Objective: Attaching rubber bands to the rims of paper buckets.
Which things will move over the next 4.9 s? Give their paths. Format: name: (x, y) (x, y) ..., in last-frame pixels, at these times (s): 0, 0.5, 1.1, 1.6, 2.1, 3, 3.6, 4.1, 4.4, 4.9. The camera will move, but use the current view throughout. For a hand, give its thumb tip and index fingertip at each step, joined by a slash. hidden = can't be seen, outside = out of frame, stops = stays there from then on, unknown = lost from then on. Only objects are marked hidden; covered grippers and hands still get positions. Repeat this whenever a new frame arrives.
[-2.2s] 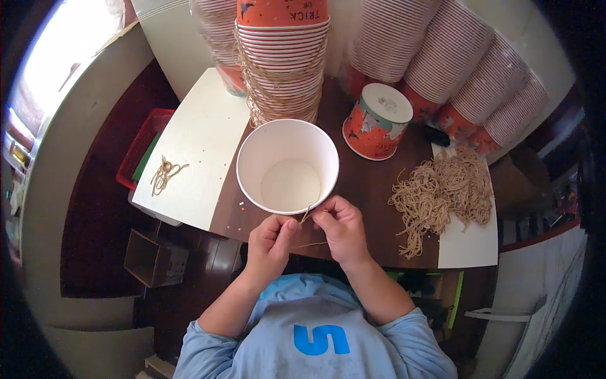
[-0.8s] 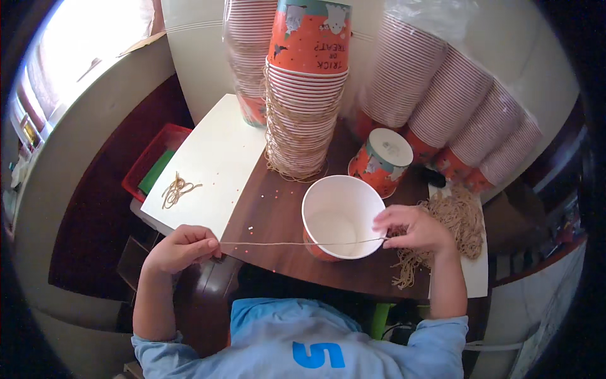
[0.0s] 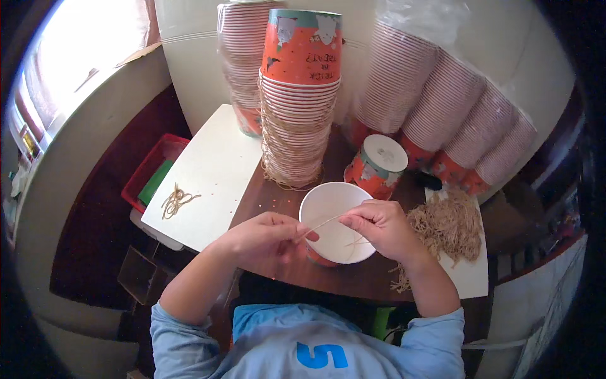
orange paper bucket: (336, 224) (336, 224) (336, 224) (336, 224) (336, 224) (358, 221) (357, 220) (363, 221) (363, 225) (369, 229)
tan twine piece: (327, 223) (320, 243) (319, 240) (319, 238) (342, 241) (309, 216) (292, 247) (315, 247) (308, 248) (308, 253)
left hand: (305, 224)/(316, 237) (313, 239)/(315, 251) (314, 239)/(319, 248) (307, 246)/(316, 233) (294, 195)/(299, 188) (303, 222)/(306, 215) (271, 255)/(273, 258) (315, 243)/(317, 243) (306, 254)/(309, 257) (304, 259)/(307, 260)
right hand: (345, 221)/(343, 219) (334, 241)/(330, 210) (326, 241)/(323, 235) (323, 241)/(323, 235) (317, 202)/(318, 205) (315, 216)/(317, 217) (332, 273)/(329, 242) (328, 261)/(327, 251) (325, 235)/(330, 223) (324, 270)/(324, 261)

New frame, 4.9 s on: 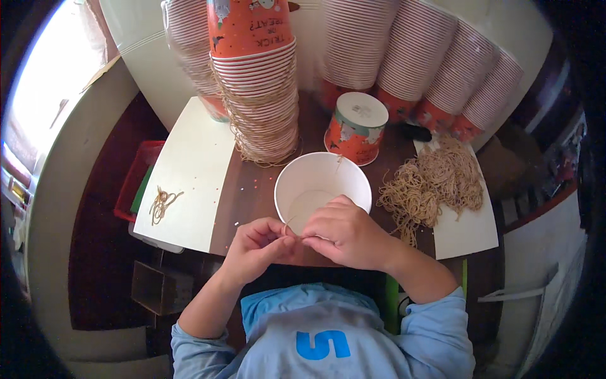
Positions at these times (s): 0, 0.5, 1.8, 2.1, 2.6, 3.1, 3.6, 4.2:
orange paper bucket: (321, 195) (317, 201) (256, 203) (259, 201) (258, 200) (250, 202) (250, 199) (263, 194)
tan twine piece: (291, 230) (301, 251) (281, 249) (280, 247) (272, 251) (271, 252) (270, 247) (277, 243)
left hand: (288, 238)/(292, 238) (288, 264)/(291, 259) (278, 259)/(275, 253) (281, 256)/(276, 252) (271, 260)/(268, 255) (275, 263)/(272, 256) (265, 255)/(263, 252) (271, 250)/(273, 247)
right hand: (312, 246)/(309, 236) (312, 271)/(315, 266) (291, 249)/(282, 251) (293, 247)/(283, 248) (296, 240)/(285, 239) (282, 245)/(271, 245) (289, 242)/(282, 241) (297, 250)/(299, 240)

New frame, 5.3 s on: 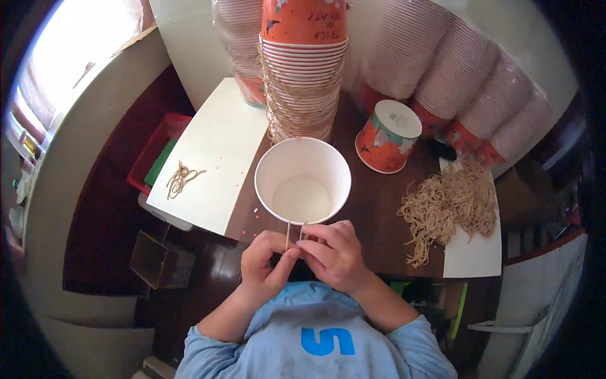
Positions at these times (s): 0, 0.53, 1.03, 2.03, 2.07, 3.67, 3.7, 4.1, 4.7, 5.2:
orange paper bucket: (302, 181) (308, 188) (321, 190) outside (304, 2) (308, 15) stops
orange paper bucket: (388, 136) (388, 136) (388, 136) (388, 136) (388, 136) (347, 212) (349, 211) (355, 205) stops
tan twine piece: (289, 235) (282, 210) (287, 243) outside outside hidden hidden hidden hidden hidden
tan twine piece: hidden hidden hidden hidden hidden hidden hidden (402, 175) (363, 215) (354, 255)
left hand: (294, 248)/(291, 249) (263, 209)/(268, 218) (259, 224)/(271, 228) (306, 14)/outside (306, 22)/outside (300, 201)/(304, 183) (302, 201)/(303, 183) (297, 195)/(296, 174) (355, 214)/(351, 219) (342, 259)/(346, 250)
right hand: (305, 250)/(304, 239) (306, 240)/(310, 236) (355, 169)/(356, 156) outside outside (405, 186)/(414, 184) (403, 187)/(413, 183) (401, 169)/(400, 168) (366, 223)/(367, 214) (361, 256)/(363, 247)

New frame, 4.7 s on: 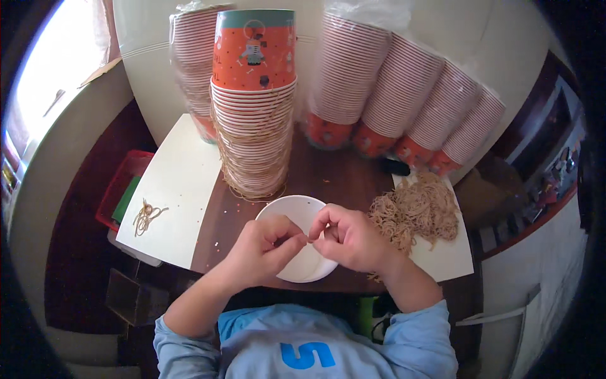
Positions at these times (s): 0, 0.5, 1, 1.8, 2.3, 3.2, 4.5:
orange paper bucket: (298, 232) (298, 232) (305, 240) (312, 247) (312, 247) (315, 230) (315, 214)
tan twine piece: (310, 241) (306, 277) (334, 209) (344, 219) (343, 220) (289, 227) (289, 254)
left hand: (301, 240)/(299, 245) (295, 283)/(298, 274) (279, 211)/(281, 203) (269, 227)/(274, 224) (267, 228)/(273, 223) (258, 238)/(263, 241) (278, 271)/(281, 256)
right hand: (314, 248)/(314, 239) (313, 278)/(314, 270) (331, 212)/(331, 210) (288, 226)/(288, 225) (287, 226)/(287, 226) (314, 223)/(312, 210) (286, 270)/(285, 268)

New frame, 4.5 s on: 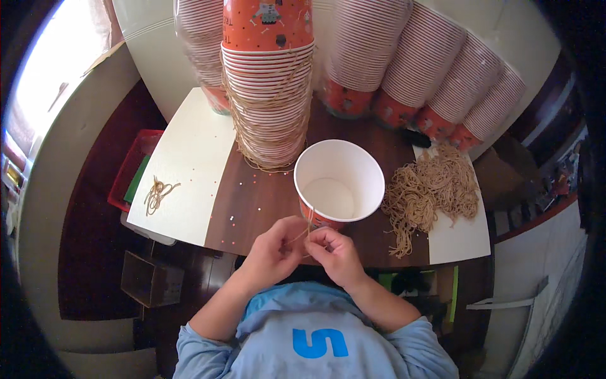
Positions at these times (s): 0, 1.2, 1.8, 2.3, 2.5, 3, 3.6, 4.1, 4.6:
orange paper bucket: (338, 184) (283, 170) (278, 173) stops
tan twine piece: (310, 227) (291, 220) (291, 222) (290, 220) (290, 222) (294, 223) (294, 221) (291, 223) (287, 223)
left hand: (299, 246)/(302, 230) (278, 226)/(280, 224) (282, 226)/(286, 224) (280, 227)/(283, 225) (282, 228)/(285, 226) (283, 229)/(286, 228) (288, 235)/(289, 224) (282, 237)/(282, 230) (277, 228)/(278, 225)
right hand: (307, 245)/(306, 242) (292, 218)/(282, 216) (297, 215)/(285, 218) (293, 224)/(289, 226) (295, 224)/(290, 224) (300, 226)/(294, 222) (300, 224)/(292, 223) (297, 219)/(288, 218) (298, 220)/(297, 219)

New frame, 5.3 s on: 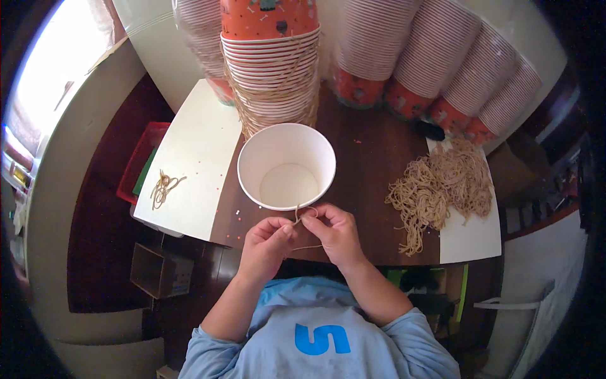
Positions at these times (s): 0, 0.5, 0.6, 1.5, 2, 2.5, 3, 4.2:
orange paper bucket: (286, 167) (285, 167) (288, 167) (338, 189) stops
tan twine piece: (297, 219) (295, 239) (298, 248) (309, 221) (313, 198) (335, 213) (323, 204) (376, 207)
left hand: (285, 226)/(288, 224) (293, 260)/(295, 262) (296, 277)/(298, 277) (241, 219)/(242, 230) (309, 164)/(331, 186) (312, 215)/(320, 215) (310, 197)/(314, 179) (306, 263)/(321, 248)
right hand: (306, 218)/(305, 218) (298, 243)/(294, 234) (302, 228)/(299, 220) (363, 213)/(359, 151) (332, 202)/(330, 180) (345, 210)/(338, 184) (330, 208)/(327, 197) (337, 247)/(337, 242)

